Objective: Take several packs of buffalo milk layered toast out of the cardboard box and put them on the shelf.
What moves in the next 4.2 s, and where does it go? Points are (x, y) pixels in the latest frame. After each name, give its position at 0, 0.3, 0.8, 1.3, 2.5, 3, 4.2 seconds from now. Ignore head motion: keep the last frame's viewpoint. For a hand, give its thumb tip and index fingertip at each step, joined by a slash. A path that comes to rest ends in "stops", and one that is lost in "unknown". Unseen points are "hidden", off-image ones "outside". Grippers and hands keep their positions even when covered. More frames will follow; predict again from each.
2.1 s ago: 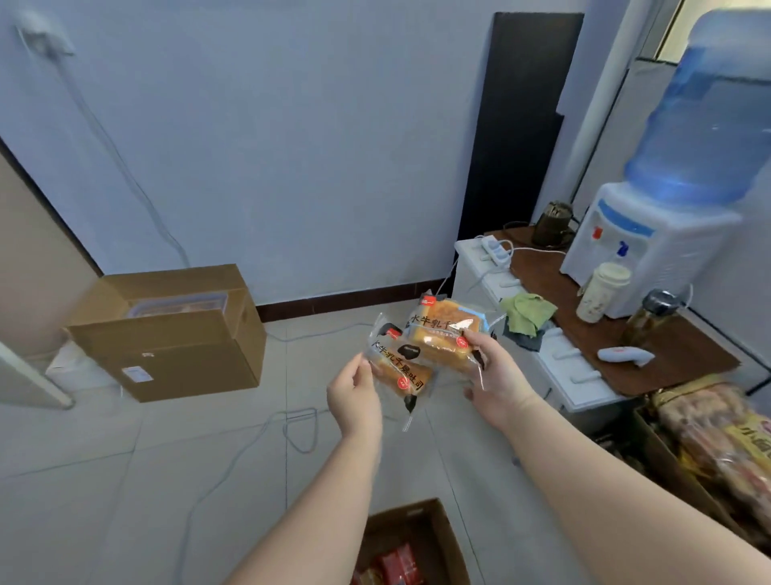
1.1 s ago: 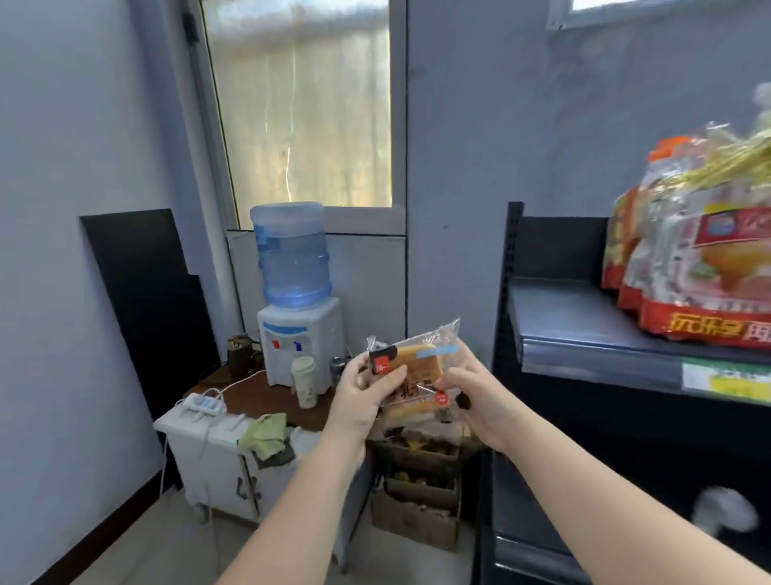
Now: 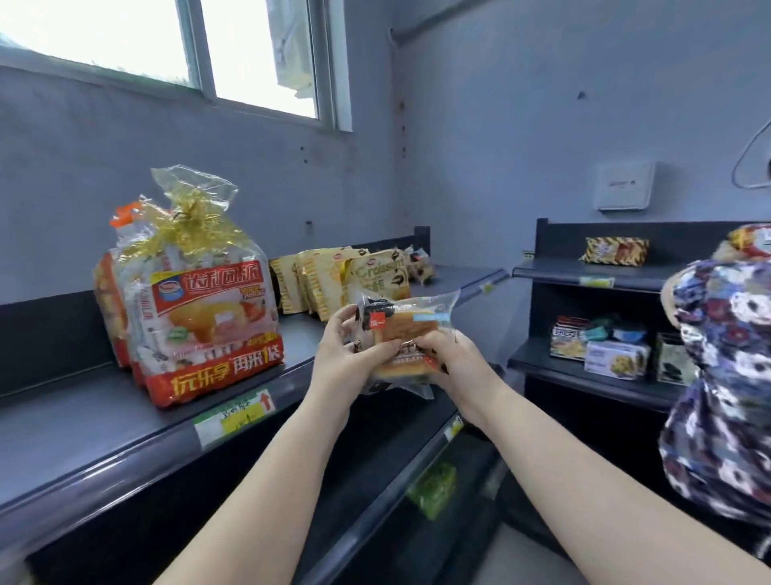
clear packs of buffalo milk toast: (406, 341) (451, 332) (476, 299) (466, 271) (450, 269) (449, 270) hidden
left hand: (401, 343)/(365, 303) (446, 335)/(414, 303) (477, 297)/(448, 279) (467, 268)/(442, 257) (446, 259)/(424, 256) (445, 265)/(424, 258) (348, 202)/(334, 193)
right hand: (414, 340)/(402, 331) (459, 330)/(455, 319) (484, 298)/(479, 289) (474, 271)/(466, 265) (450, 261)/(437, 260) (446, 270)/(438, 268) (357, 204)/(342, 192)

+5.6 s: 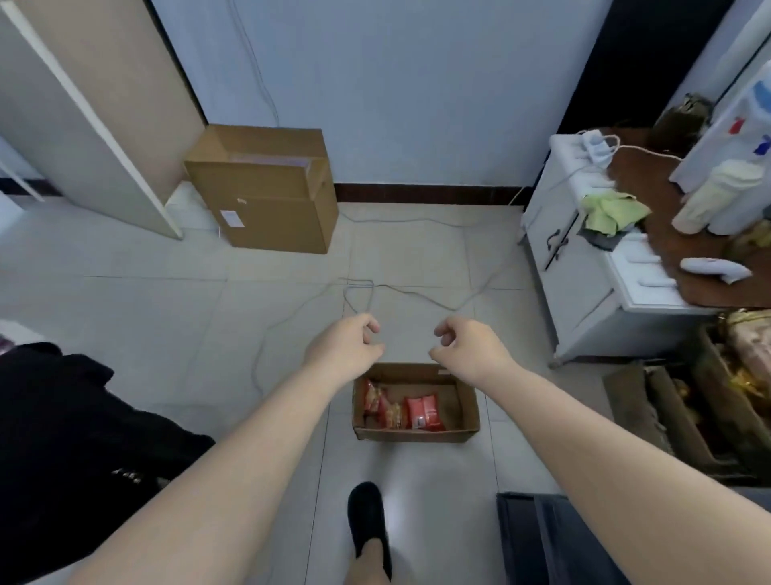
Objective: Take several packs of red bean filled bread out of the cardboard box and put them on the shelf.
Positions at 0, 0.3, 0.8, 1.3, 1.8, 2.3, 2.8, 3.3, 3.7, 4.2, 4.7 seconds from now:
red bean bread pack: (393, 414) (393, 414) (393, 414) (393, 414) (393, 414) (394, 414) (401, 406) (398, 394) (420, 398) stops
red bean bread pack: (423, 413) (423, 413) (420, 407) (425, 408) (411, 399) (419, 396) (422, 397) (424, 398) (436, 410) stops
left hand: (381, 340)/(381, 329) (374, 349)/(374, 344) (400, 393)/(397, 388) (421, 400)/(416, 401) (405, 382)/(400, 387) (390, 415)/(382, 412) (403, 414)/(392, 390) (399, 389)/(400, 378) (414, 390)/(408, 386) (418, 392)/(411, 399) (418, 390)/(417, 397)
right hand: (433, 346)/(433, 330) (412, 351)/(415, 343) (417, 394)/(426, 385) (421, 404)/(434, 400) (402, 413)/(403, 399) (414, 410)/(409, 395) (416, 412)/(412, 396) (399, 404)/(404, 386) (419, 403)/(428, 394) (422, 392)/(433, 393) (419, 387)/(425, 393)

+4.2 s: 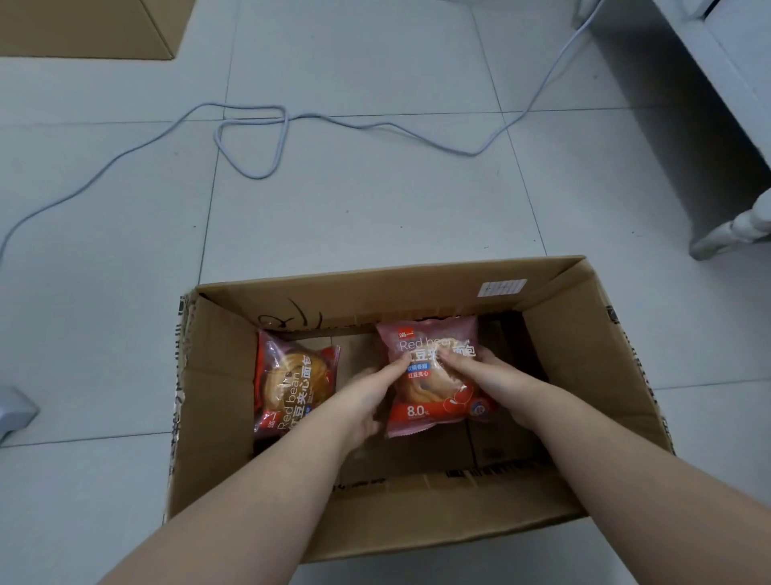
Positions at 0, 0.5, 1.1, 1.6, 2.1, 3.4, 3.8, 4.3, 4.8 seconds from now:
red bean bread pack: (478, 400) (517, 434) hidden hidden hidden hidden hidden hidden hidden
left hand: (418, 356)/(397, 370) (431, 362)/(426, 385) unknown
right hand: (431, 355)/(454, 348) (438, 355)/(446, 362) unknown

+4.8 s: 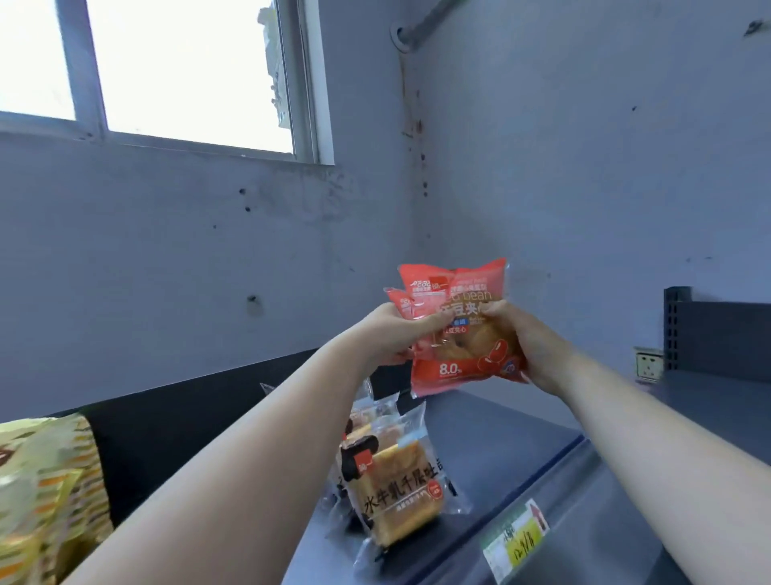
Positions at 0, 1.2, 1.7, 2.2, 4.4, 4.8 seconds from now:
red bean bread pack: (459, 327) (420, 387) (392, 391) stops
red bean bread pack: (402, 306) (396, 348) hidden hidden hidden hidden
left hand: (458, 312)/(442, 321) (393, 367)/(374, 357) (180, 323)/(155, 311) unknown
right hand: (474, 306)/(453, 309) (408, 369)/(412, 344) (218, 290)/(206, 275) unknown

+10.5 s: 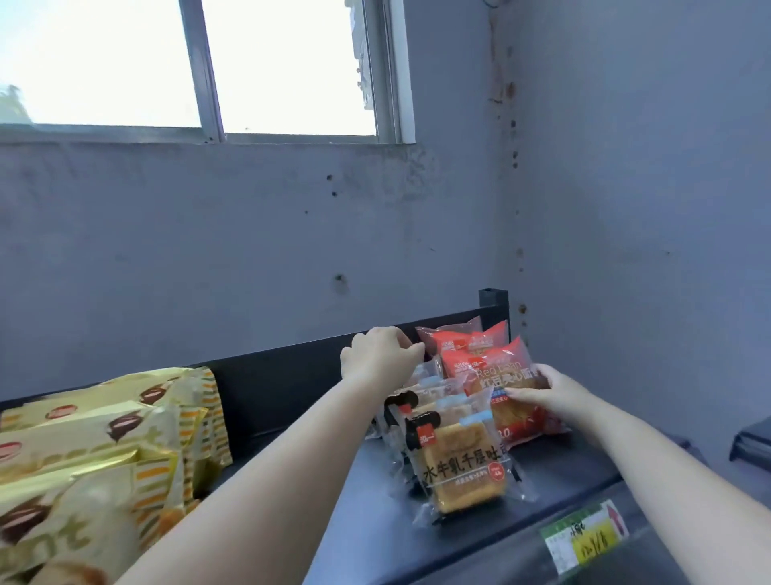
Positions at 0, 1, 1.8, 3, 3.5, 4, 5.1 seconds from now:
red bean bread pack: (501, 391) (389, 401) (389, 401) (389, 401) hidden hidden hidden
yellow croissant bag: (78, 525) (76, 555) (116, 540) (117, 553) stops
left hand: (417, 341)/(413, 350) outside outside/(20, 505) unknown
right hand: (503, 394)/(511, 376) outside/(177, 436) outside/(131, 485) unknown

